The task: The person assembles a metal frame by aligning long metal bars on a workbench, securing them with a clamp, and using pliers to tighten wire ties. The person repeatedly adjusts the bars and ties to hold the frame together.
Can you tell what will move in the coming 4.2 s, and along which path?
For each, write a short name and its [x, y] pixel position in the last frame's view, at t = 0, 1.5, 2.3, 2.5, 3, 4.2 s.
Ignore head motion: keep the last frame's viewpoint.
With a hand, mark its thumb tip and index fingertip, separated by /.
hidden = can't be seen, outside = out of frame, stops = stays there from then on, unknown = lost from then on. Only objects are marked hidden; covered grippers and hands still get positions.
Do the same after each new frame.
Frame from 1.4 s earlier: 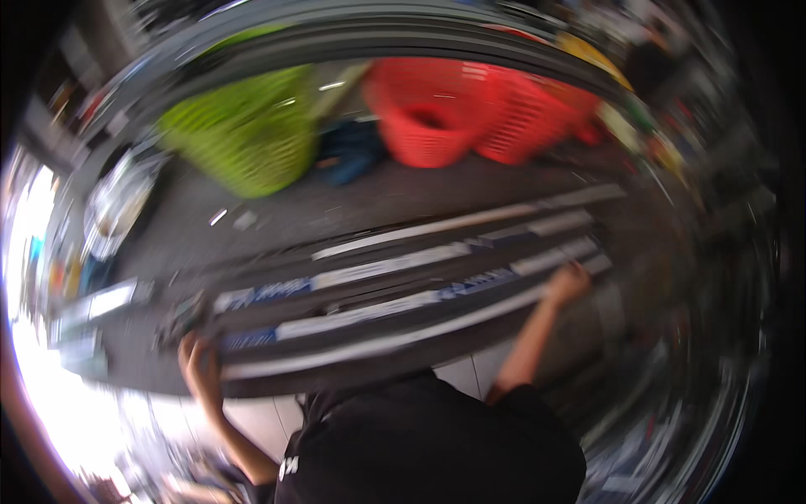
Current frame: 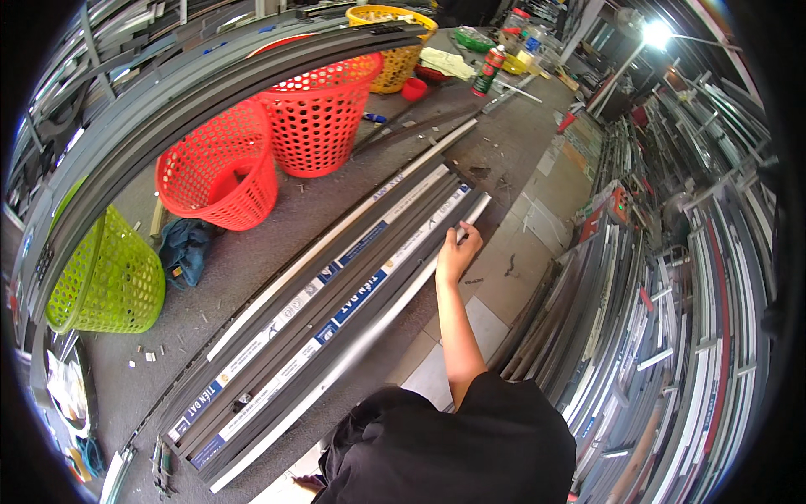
left hand: [208, 450]/[220, 454] outside outside outside outside outside
right hand: [453, 230]/[462, 223] [367, 341]/[375, 338] [323, 397]/[332, 400] [338, 330]/[344, 335] [346, 364]/[348, 361] [346, 452]/[326, 446]

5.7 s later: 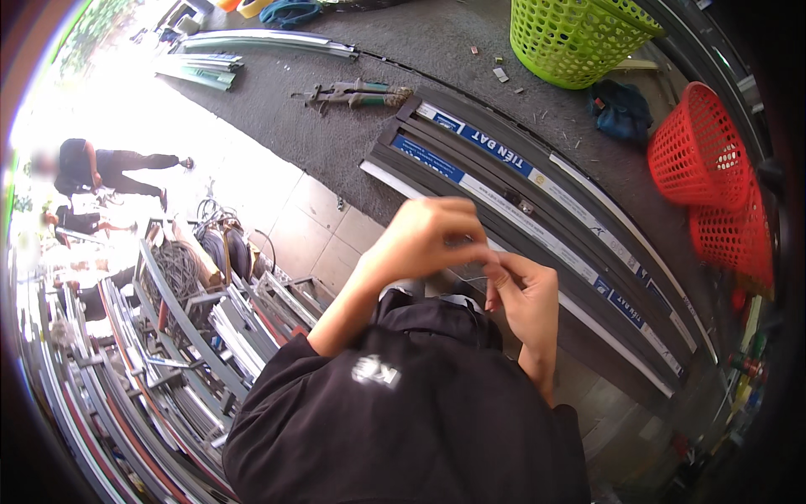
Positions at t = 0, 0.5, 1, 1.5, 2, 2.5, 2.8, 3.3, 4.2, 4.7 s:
green-handled cutting pliers: [353, 96] [358, 78] [352, 81] stops
thin gray wire: [491, 262] [482, 216] [536, 228] [492, 182] [489, 181] [363, 162] [518, 66] [482, 94] [480, 104] [477, 108]
small black plastic fitting: [513, 197] [513, 197] [511, 179] [492, 155] [495, 175] [266, 142] [210, 142] [456, 97] hidden hidden
left hand: [476, 242]/[468, 234] [384, 89]/[381, 69] [519, 193]/[521, 184] [475, 143]/[500, 160] [474, 182]/[483, 175] [340, 209]/[362, 236] [211, 124]/[209, 137] [466, 106]/[469, 102] [454, 115]/[462, 108] [451, 119]/[461, 109]
right hand: [488, 261]/[477, 255] [496, 222]/[480, 219] [541, 242]/[531, 232] [491, 191]/[482, 189] [502, 184]/[494, 170] [400, 113]/[387, 123] [522, 66]/[515, 63] [500, 96]/[494, 89] [496, 108]/[488, 101] [493, 112]/[484, 104]

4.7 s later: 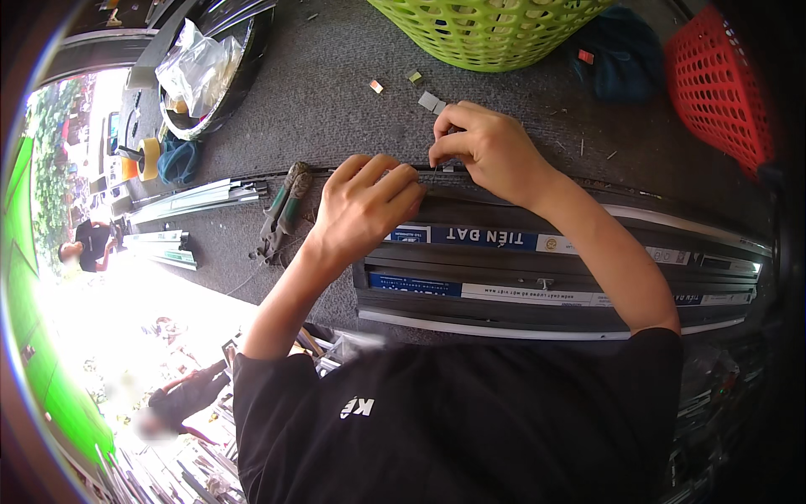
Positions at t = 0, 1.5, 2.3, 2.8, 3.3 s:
thin gray wire: [431, 169] [446, 163] [439, 286] [528, 362] [505, 301]
small silver metal bracket: [545, 282] [545, 282] [545, 282] [527, 280] [501, 277]
left hand: [410, 204]/[413, 193] [412, 177]/[436, 167] [450, 353]/[444, 345] [544, 285]/[552, 266] [481, 254]/[513, 265]
right hand: [452, 153]/[436, 158] [451, 168]/[442, 162] [465, 419]/[448, 416] [540, 404]/[529, 399] [515, 340]/[507, 345]

